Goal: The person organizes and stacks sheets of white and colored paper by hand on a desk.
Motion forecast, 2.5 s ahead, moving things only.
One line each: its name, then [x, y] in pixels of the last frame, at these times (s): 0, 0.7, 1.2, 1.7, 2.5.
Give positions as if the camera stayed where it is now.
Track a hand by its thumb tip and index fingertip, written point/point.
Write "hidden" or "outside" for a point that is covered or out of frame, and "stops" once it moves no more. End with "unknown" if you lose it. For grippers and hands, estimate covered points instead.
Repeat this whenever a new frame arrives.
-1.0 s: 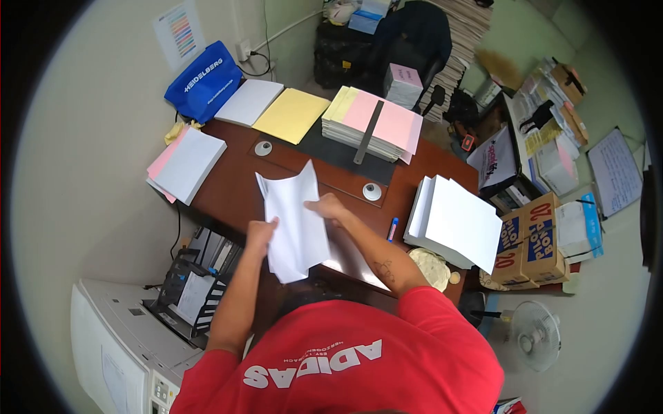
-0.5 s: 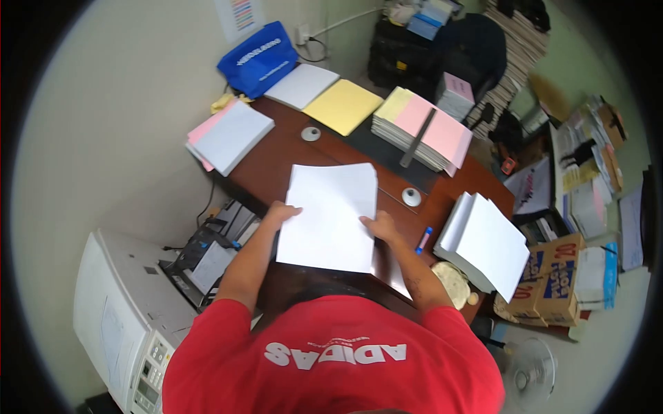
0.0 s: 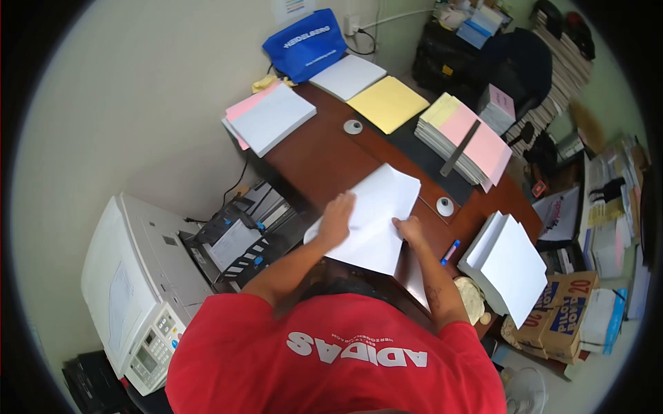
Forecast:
stack of white paper sheets: [370, 220] [364, 211] [370, 212] [362, 218] [351, 214]
left hand: [341, 212]/[350, 192] [340, 189]/[329, 191] [355, 187]/[339, 190] [334, 211]/[325, 213] [327, 204]/[323, 205]
right hand: [395, 219]/[403, 223] [394, 217]/[404, 218] [396, 215]/[402, 216] [389, 222]/[395, 217] [386, 227]/[392, 215]

